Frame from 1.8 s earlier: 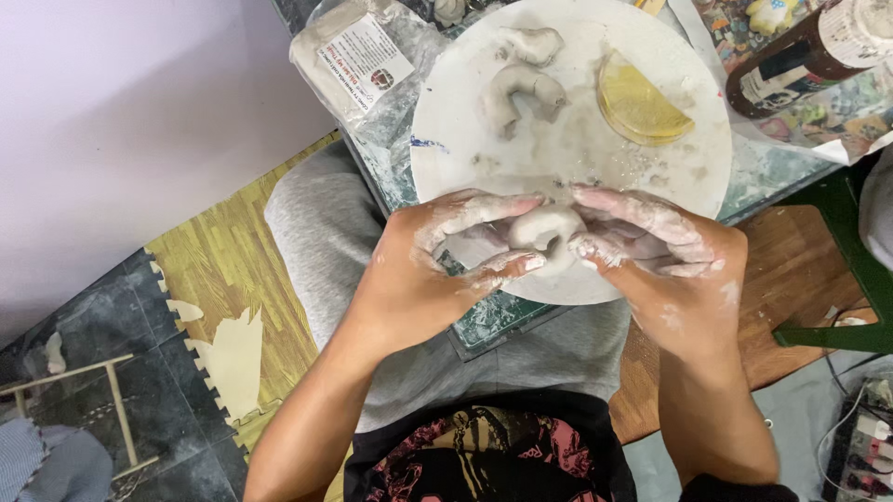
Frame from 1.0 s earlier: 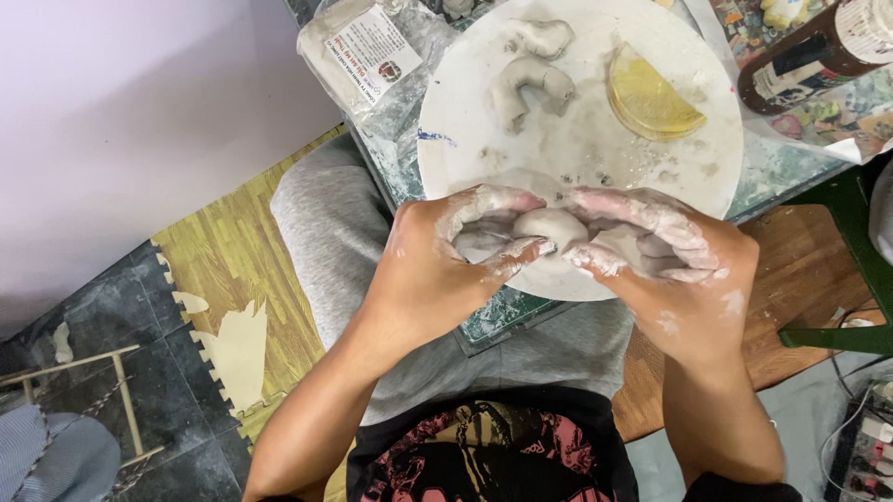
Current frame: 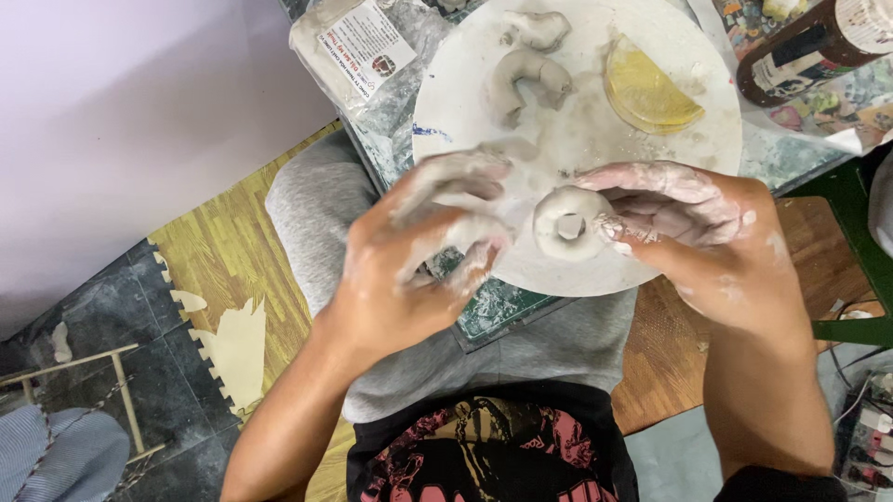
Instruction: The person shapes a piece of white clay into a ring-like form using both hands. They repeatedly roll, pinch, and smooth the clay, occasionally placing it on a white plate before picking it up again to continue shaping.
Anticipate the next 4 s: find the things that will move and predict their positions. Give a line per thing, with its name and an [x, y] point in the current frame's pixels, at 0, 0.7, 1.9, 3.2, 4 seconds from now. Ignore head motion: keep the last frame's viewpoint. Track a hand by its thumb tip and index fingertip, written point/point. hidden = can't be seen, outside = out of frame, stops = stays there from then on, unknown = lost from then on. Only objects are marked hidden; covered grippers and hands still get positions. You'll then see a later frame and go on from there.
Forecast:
white clay ring: [571, 224] [563, 249] [562, 238] [559, 248] [556, 250]
left hand: [497, 243]/[511, 233] [557, 315]/[546, 256] [522, 263]/[543, 226] [504, 236]/[554, 209] [503, 269]/[550, 229]
right hand: [625, 245]/[613, 179] [612, 265]/[584, 210] [594, 258]/[603, 204] [539, 320]/[585, 203] [524, 289]/[582, 207]

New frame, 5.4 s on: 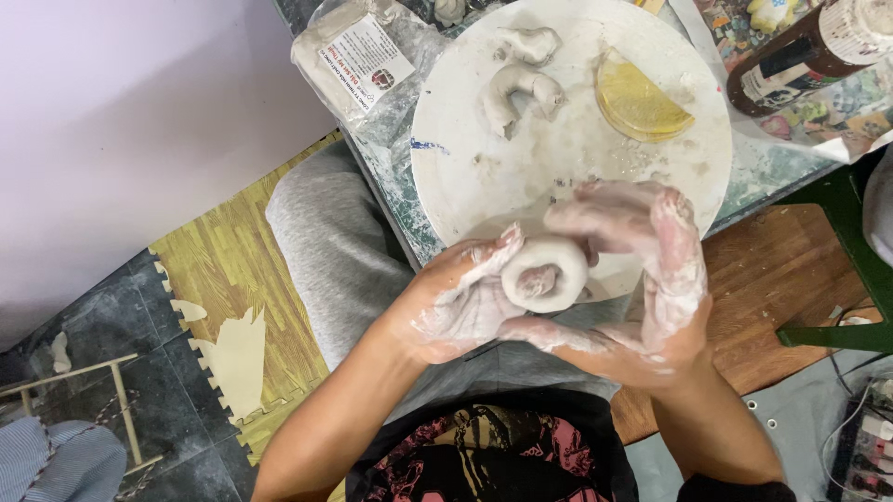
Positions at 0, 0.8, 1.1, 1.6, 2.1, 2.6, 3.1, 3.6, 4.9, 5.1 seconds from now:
white clay ring: [544, 275] [555, 278] [556, 277] [557, 285] [556, 267] [552, 269] [561, 280] [557, 312] [569, 274] [563, 275]
left hand: [493, 247]/[550, 246] [507, 241]/[548, 264] [499, 265]/[550, 269] [513, 247]/[556, 261] [501, 243]/[564, 252] [499, 247]/[548, 245] [506, 272]/[570, 254] [488, 298]/[571, 311] [533, 302]/[540, 244] [541, 301]/[547, 240]
right hand: [509, 331]/[657, 200] [501, 300]/[617, 218] [521, 318]/[656, 209] [534, 318]/[648, 217] [527, 303]/[685, 232] [518, 309]/[677, 217] [524, 343]/[678, 201] [527, 365]/[705, 216] [583, 311]/[593, 257] [574, 309]/[593, 258]

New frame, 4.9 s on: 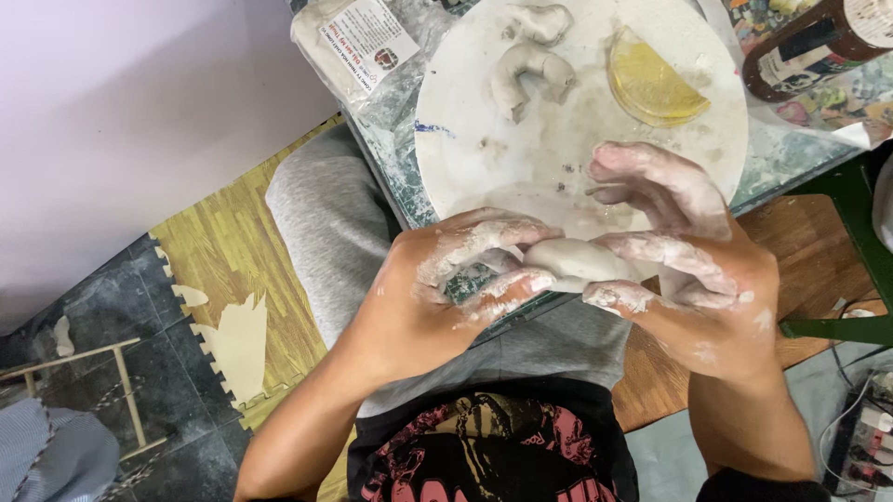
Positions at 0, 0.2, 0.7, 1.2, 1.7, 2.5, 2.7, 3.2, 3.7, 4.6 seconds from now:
white clay ring: [578, 264] [571, 265] [564, 262] [563, 252] [551, 241] [556, 243] [549, 246] [552, 228] [554, 241] [581, 290]
left hand: [539, 293]/[548, 233] [548, 291]/[555, 229] [555, 285]/[562, 233] [546, 273]/[557, 224] [514, 217]/[539, 191] [535, 277]/[534, 222] [532, 276]/[535, 223] [532, 233]/[531, 201] [531, 223]/[541, 213] [559, 275]/[575, 250]
right hand: [590, 302]/[603, 247] [581, 300]/[602, 247] [572, 284]/[584, 232] [563, 273]/[581, 232] [581, 243]/[565, 215] [581, 258]/[590, 218] [588, 251]/[591, 224] [586, 226]/[579, 207] [585, 278]/[615, 205] [591, 320]/[624, 292]

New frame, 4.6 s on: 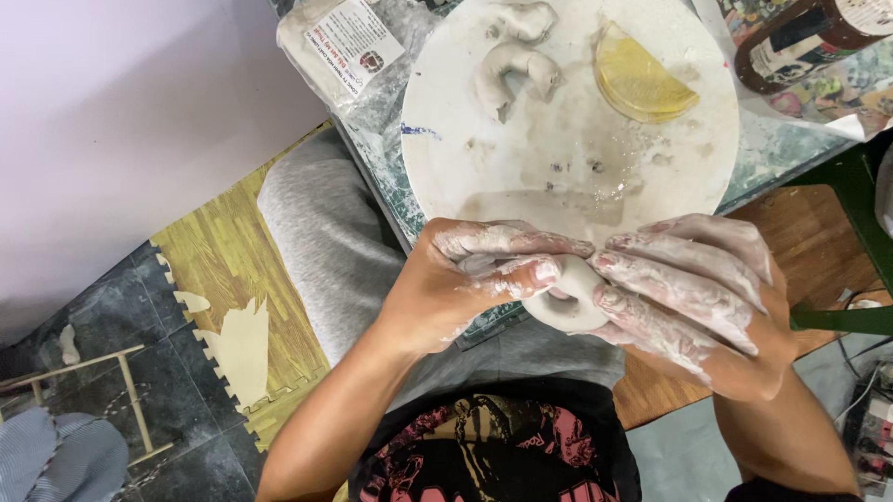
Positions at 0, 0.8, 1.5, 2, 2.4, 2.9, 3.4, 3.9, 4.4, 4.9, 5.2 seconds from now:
white clay ring: [568, 293] [576, 280] [588, 240] [567, 243] [567, 251] [550, 245] [557, 258] [537, 298] [527, 290] [520, 288] [516, 288]
left hand: [546, 278]/[562, 252] [546, 276]/[569, 232] [578, 280]/[567, 217] [522, 221]/[535, 210] [533, 240]/[547, 211] [495, 216]/[536, 216] [513, 250]/[534, 228] [470, 301]/[555, 216] [468, 299]/[544, 217] [465, 308]/[528, 210] [460, 298]/[527, 210]
right hand: [579, 323]/[610, 295] [575, 334]/[613, 268] [630, 236]/[624, 227] [609, 226]/[595, 220] [632, 196]/[590, 201] [570, 288]/[597, 238] [536, 336]/[599, 178] [517, 356]/[574, 202] [511, 356]/[562, 220] [507, 335]/[548, 227] [501, 344]/[550, 226]

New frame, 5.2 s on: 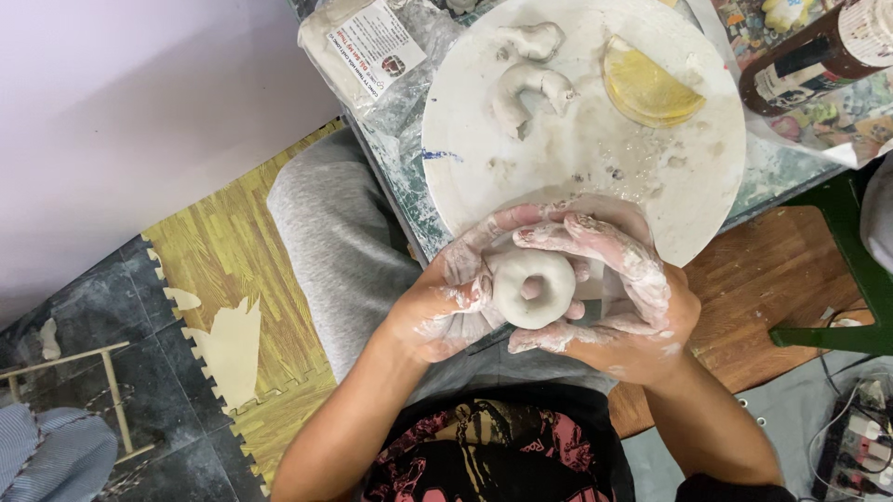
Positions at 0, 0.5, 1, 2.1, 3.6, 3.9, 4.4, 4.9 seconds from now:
white clay ring: [533, 287] [552, 268] [516, 219] stops
small white clay lump: [533, 39] [533, 39] [533, 39] [533, 39] [582, 72] [585, 76] [565, 103] [543, 82]
left hand: [479, 294]/[541, 213] [484, 265]/[498, 205] [453, 235]/[476, 178] [423, 167]/[426, 139] [529, 112]/[566, 53] [539, 124]/[566, 63] [539, 111]/[567, 88] [500, 150]/[547, 102]
right hand: [514, 342]/[574, 226] [537, 316]/[608, 208] [507, 256]/[540, 153] [592, 155]/[609, 109] [615, 99]/[611, 76] [620, 94]/[624, 66] [657, 128]/[635, 99] [626, 170]/[618, 140]

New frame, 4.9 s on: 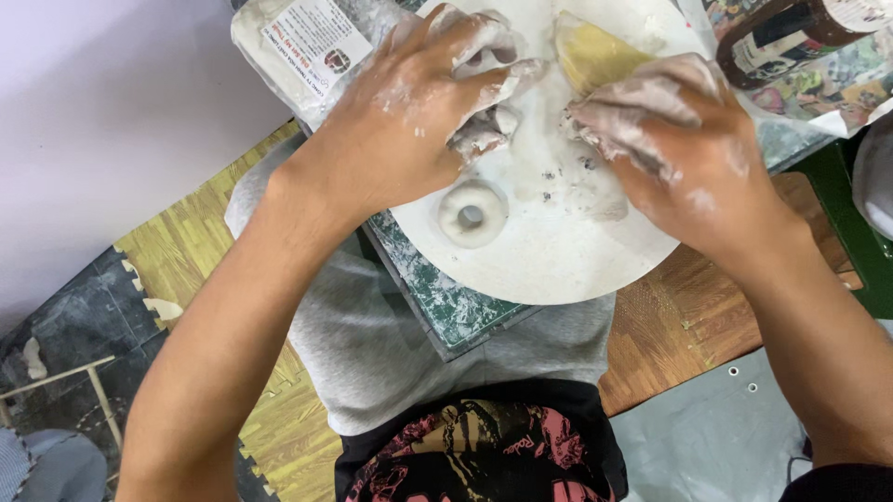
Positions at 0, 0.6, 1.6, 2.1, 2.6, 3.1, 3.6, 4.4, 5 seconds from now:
small white clay lump: [486, 56] [486, 7] stops
left hand: [455, 135]/[499, 79] [465, 140]/[510, 102] [468, 122]/[505, 86] [463, 127]/[509, 91] [481, 120]/[513, 82] [495, 190]/[521, 141] [498, 160]/[513, 111] [529, 145]/[558, 112] [563, 153]/[566, 105]
right hand: [588, 145]/[576, 114] [590, 145]/[576, 115] [581, 130]/[562, 101] [592, 147]/[581, 131] [553, 190]/[547, 162] [588, 135]/[584, 110] [556, 142]/[554, 109] [609, 128]/[595, 100] [621, 167]/[598, 116]

